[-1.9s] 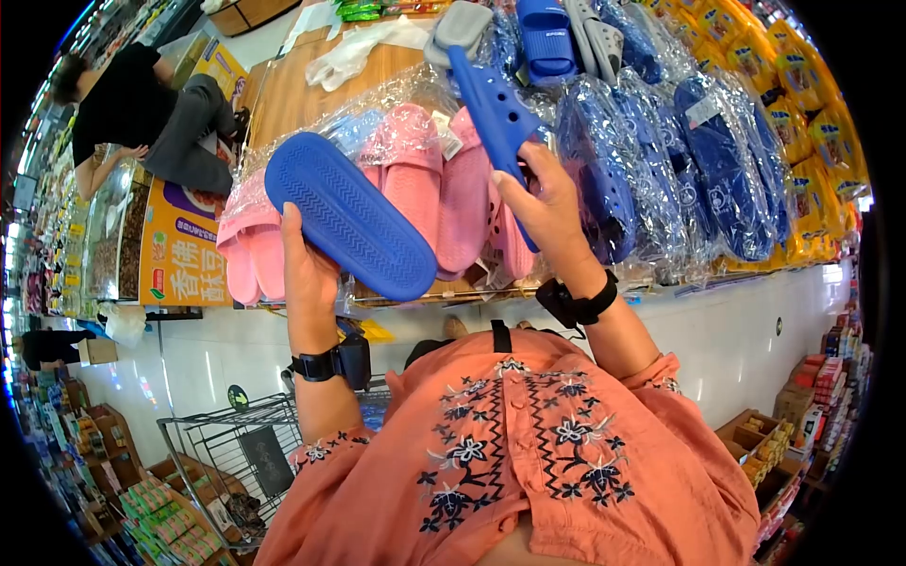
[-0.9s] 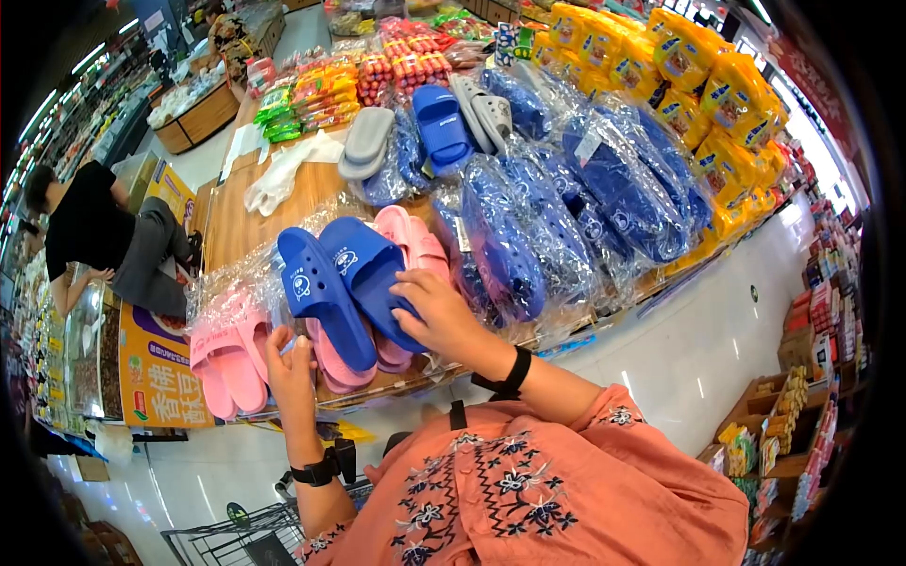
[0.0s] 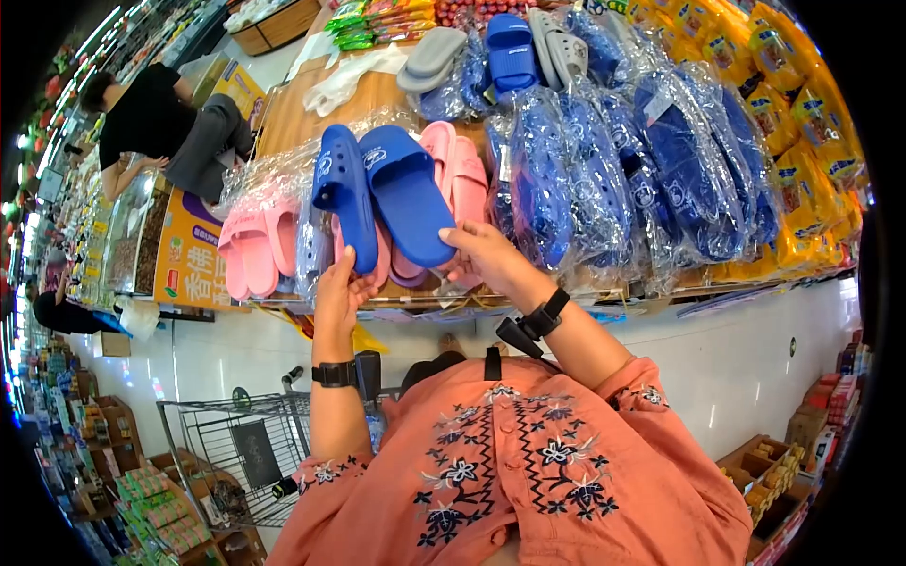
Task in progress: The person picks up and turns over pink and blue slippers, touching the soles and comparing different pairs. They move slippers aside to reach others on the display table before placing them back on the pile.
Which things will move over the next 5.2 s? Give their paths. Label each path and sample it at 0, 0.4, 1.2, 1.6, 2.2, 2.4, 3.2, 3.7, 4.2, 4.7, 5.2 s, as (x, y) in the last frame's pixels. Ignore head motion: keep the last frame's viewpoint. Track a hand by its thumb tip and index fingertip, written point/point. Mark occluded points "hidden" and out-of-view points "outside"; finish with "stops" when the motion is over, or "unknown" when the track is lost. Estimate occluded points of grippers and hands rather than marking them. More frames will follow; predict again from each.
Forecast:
blue slipper with bear logo: (347, 195) (316, 204) (317, 146) (346, 118) (388, 86) (393, 89) (355, 79) (326, 88) (319, 102) (351, 86) (365, 96)
blue slipper with bear logo: (408, 194) (439, 185) (366, 115) (386, 84) (433, 64) (436, 68) (399, 71) (412, 74) (412, 98) stops
clear plastic bag: (283, 173) (283, 173) (283, 173) (248, 166) (277, 67) (268, 54) (271, 109) stops
left hand: (348, 248)/(360, 256) (299, 261)/(307, 259) (349, 184)/(357, 187) (329, 176)/(306, 135) (247, 97)/(243, 97) (244, 86)/(242, 88) (357, 109)/(370, 120) (315, 116)/(317, 103) (298, 105)/(306, 110) (339, 85)/(339, 94) (350, 96)/(352, 105)
right hand: (444, 231)/(441, 241) (484, 230)/(475, 235) (393, 165)/(386, 155) (406, 149)/(403, 125) (444, 113)/(443, 100) (447, 115)/(448, 102) (413, 127)/(413, 107) (438, 124)/(435, 114) (443, 127)/(440, 125) (443, 122)/(442, 120) (435, 116)/(435, 117)

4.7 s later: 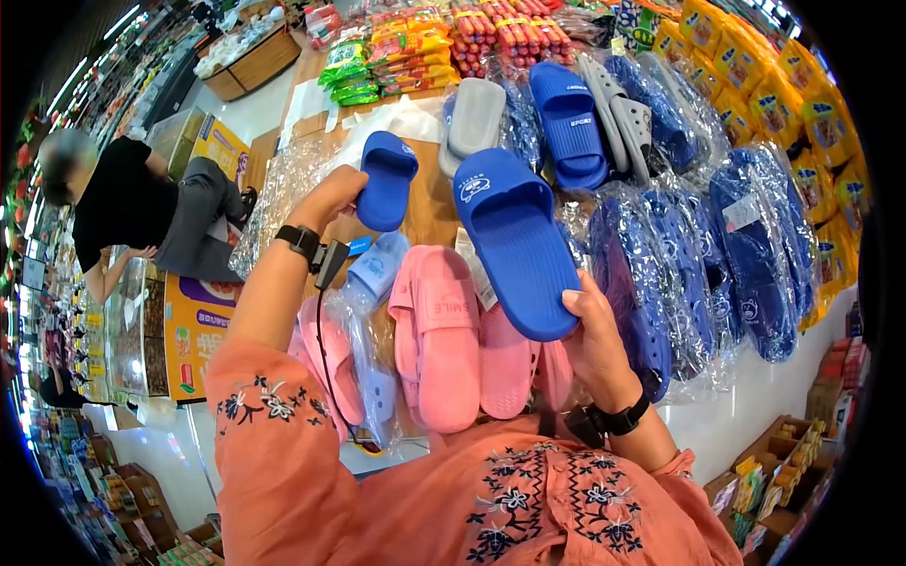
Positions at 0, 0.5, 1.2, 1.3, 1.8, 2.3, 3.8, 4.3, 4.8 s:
blue slipper with bear logo: (385, 180) (392, 178) (373, 140) (352, 131) (261, 160) (262, 179) (299, 180) (332, 195) (335, 192)
blue slipper with bear logo: (517, 242) (509, 237) (478, 178) (462, 154) (407, 150) (388, 133) (383, 150) (400, 176) (401, 173)
left hand: (370, 180)/(371, 192) (373, 178)/(377, 190) (355, 155)/(367, 152) (342, 150)/(354, 141) (257, 168)/(291, 150) (258, 183)/(293, 163) (300, 191)/(319, 188) (315, 205)/(313, 208) (333, 230)/(329, 233)
right hand: (568, 292)/(558, 279) (556, 282)/(548, 273) (513, 229)/(502, 220) (494, 206)/(482, 197) (436, 184)/(411, 194) (392, 171)/(361, 187) (403, 167)/(391, 181) (415, 184)/(413, 191) (417, 182)/(417, 185)

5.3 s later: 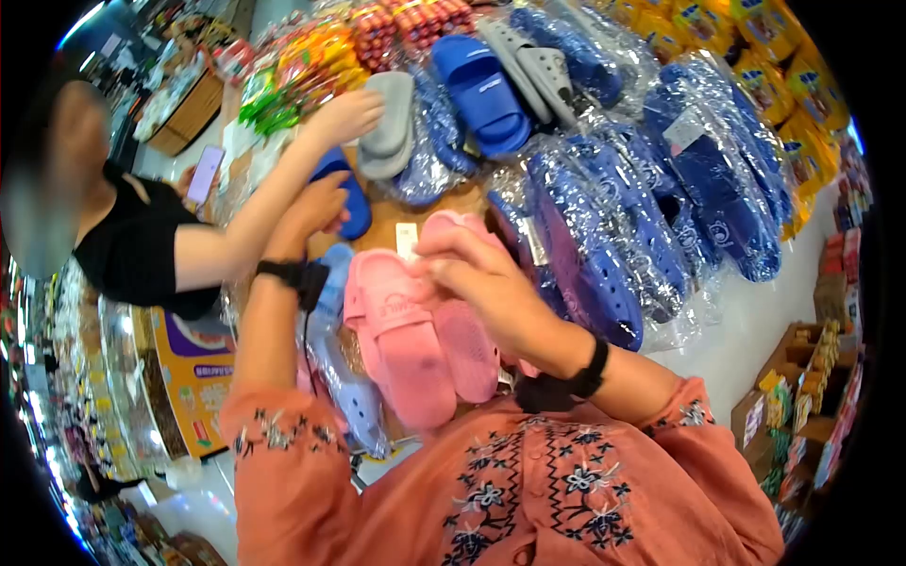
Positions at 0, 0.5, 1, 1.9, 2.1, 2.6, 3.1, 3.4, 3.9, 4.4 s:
pink slipper: (292, 402) (292, 402) (292, 402) (292, 402) (292, 402) (290, 409) (297, 402) (306, 403) (326, 393) (319, 403)
pink slipper: hidden hidden hidden hidden hidden (261, 427) (261, 427) (261, 427) (252, 406) (260, 395)
left hand: (344, 192)/(348, 179) (425, 171)/(415, 188) (370, 126)/(358, 137) (310, 299)/(300, 267) (337, 399)/(312, 377) (288, 446)/(266, 446) (305, 441)/(283, 431) (314, 441)/(287, 425) (279, 435)/(256, 425) (293, 432)/(264, 420)
right hand: (434, 264)/(416, 251) (535, 307)/(516, 299) (535, 301)/(516, 293) (519, 329)/(505, 322) (502, 347)/(488, 340) (462, 376)/(451, 365) (356, 410)/(333, 389) (326, 411)/(288, 403) (329, 405)/(312, 389) (306, 409)/(278, 398)

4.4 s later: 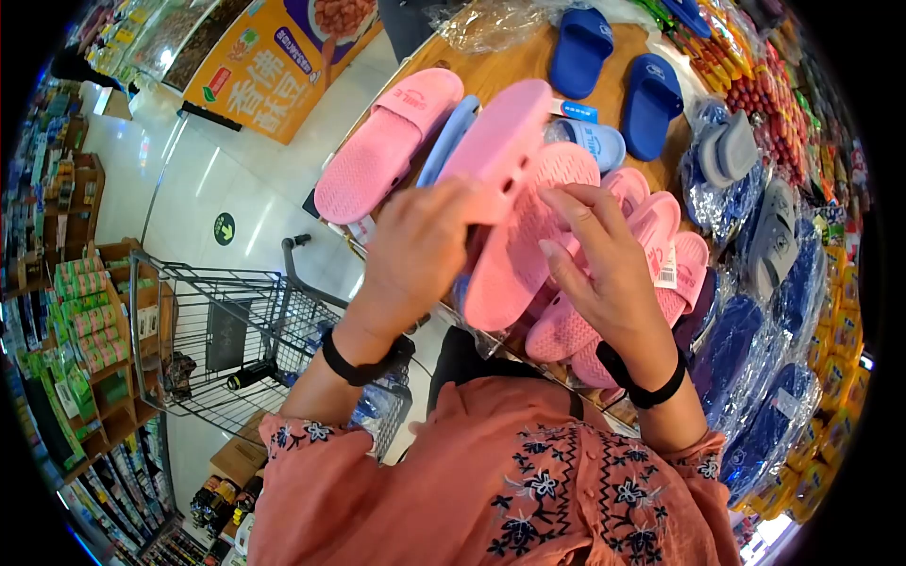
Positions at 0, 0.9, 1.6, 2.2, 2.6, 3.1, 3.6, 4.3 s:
pink slipper: (498, 149) (396, 165) (426, 173) (735, 236) (702, 115) (674, 98) (652, 128) (788, 231)
left hand: (452, 222)/(474, 180) (328, 156)/(328, 128) (387, 196)/(372, 157) (431, 45)/(492, 56) (466, 23)/(505, 44) (482, 31)/(512, 51) (482, 35)/(496, 46) (456, 35)/(450, 39)
right hand: (553, 246)/(549, 195) (580, 313)/(583, 281) (646, 383)/(654, 357) (670, 395)/(681, 373) (679, 382)/(690, 360) (679, 378)/(690, 359) (669, 373)/(679, 353) (685, 370)/(693, 354)

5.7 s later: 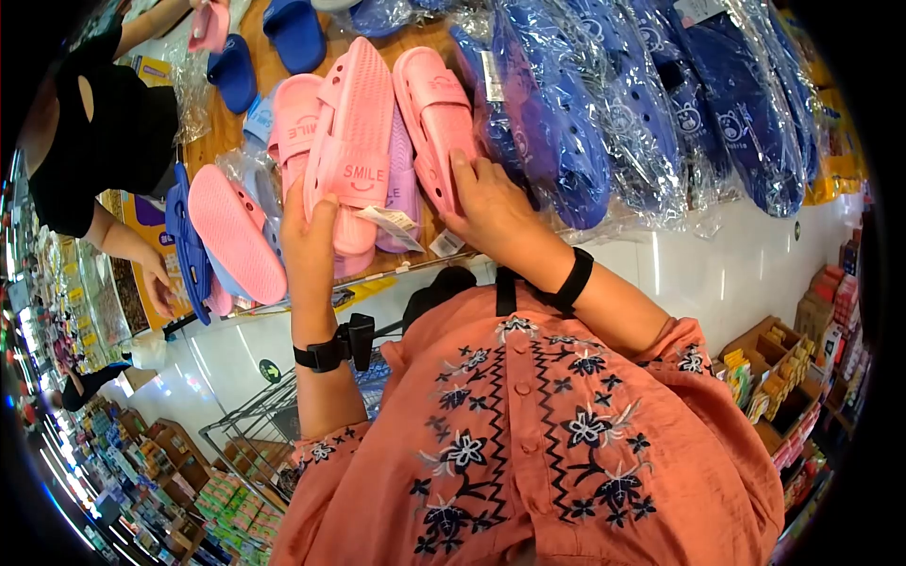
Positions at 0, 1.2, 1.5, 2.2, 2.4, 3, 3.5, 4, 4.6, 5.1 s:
pink SMILE slipper with tags: (354, 144) (353, 143) (360, 136) (358, 169) (341, 203) stops
pink SMILE slipper: (436, 127) (394, 98) (381, 91) (375, 89) (223, 131) (127, 326) (113, 341) (87, 331) (143, 176) (150, 173)
pink SMILE slipper: (297, 134) (297, 134) (297, 134) (275, 128) (211, 60) (307, 70) (306, 70) (206, 156) (179, 280) (188, 268)
left hand: (327, 197)/(319, 168) (311, 209)/(296, 178) (338, 197)/(314, 159) (355, 160)/(345, 124) (266, 162)/(305, 99) (199, 203)/(250, 126) (201, 206)/(250, 133) (166, 244)/(180, 199) (168, 323)/(179, 276) (176, 311)/(192, 265)
right hand: (451, 210)/(460, 154) (484, 196)/(458, 122) (487, 201)/(463, 111) (491, 183)/(467, 104) (409, 232)/(379, 139) (337, 320)/(311, 302) (336, 317)/(302, 302) (286, 308)/(238, 222) (216, 99)/(201, 122) (204, 121)/(198, 134)

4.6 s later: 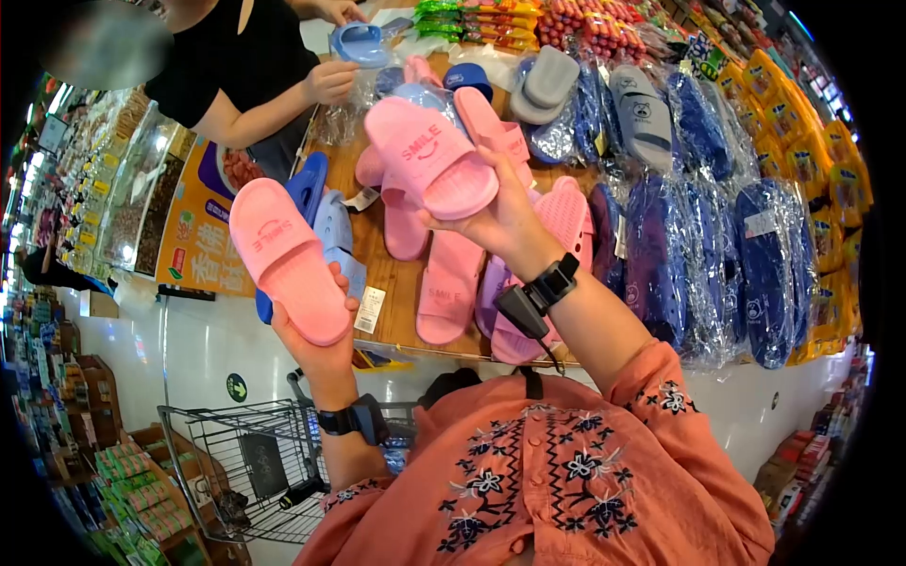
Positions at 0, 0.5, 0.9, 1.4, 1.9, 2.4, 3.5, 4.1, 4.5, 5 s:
pink SMILE slipper: (430, 156) (398, 151) (381, 151) (345, 40) stops
pink SMILE slipper: (290, 262) (308, 245) (318, 239) (360, 219) (508, 247) (577, 260) (498, 247) (489, 120) (481, 95) (508, 86)
pair of blue SPORT slippers: (303, 191) (303, 191) (303, 191) (303, 191) (303, 191) (303, 191) (273, 238) (326, 225) (376, 219) (391, 222)
pair of light blue slippers: (337, 241) (337, 241) (337, 241) (337, 241) (337, 241) (337, 241) (337, 241) (365, 261) (390, 290) hidden
left hand: (273, 298)/(305, 259) (285, 291)/(319, 258) (291, 287)/(328, 255) (319, 263)/(376, 242) (452, 258)/(513, 278) (405, 173)/(399, 160) (228, 252)/(232, 244) (304, 256)/(308, 239) (377, 243)/(367, 216) (387, 205)/(382, 191)
right hand: (485, 144)/(439, 146) (431, 145)/(401, 147) (398, 153)/(378, 170) (433, 179)/(422, 198) (543, 229)/(501, 238) (626, 244)/(588, 228) (553, 219)/(517, 219) (512, 101)/(480, 103) (480, 73)/(460, 79) (496, 66)/(480, 74)

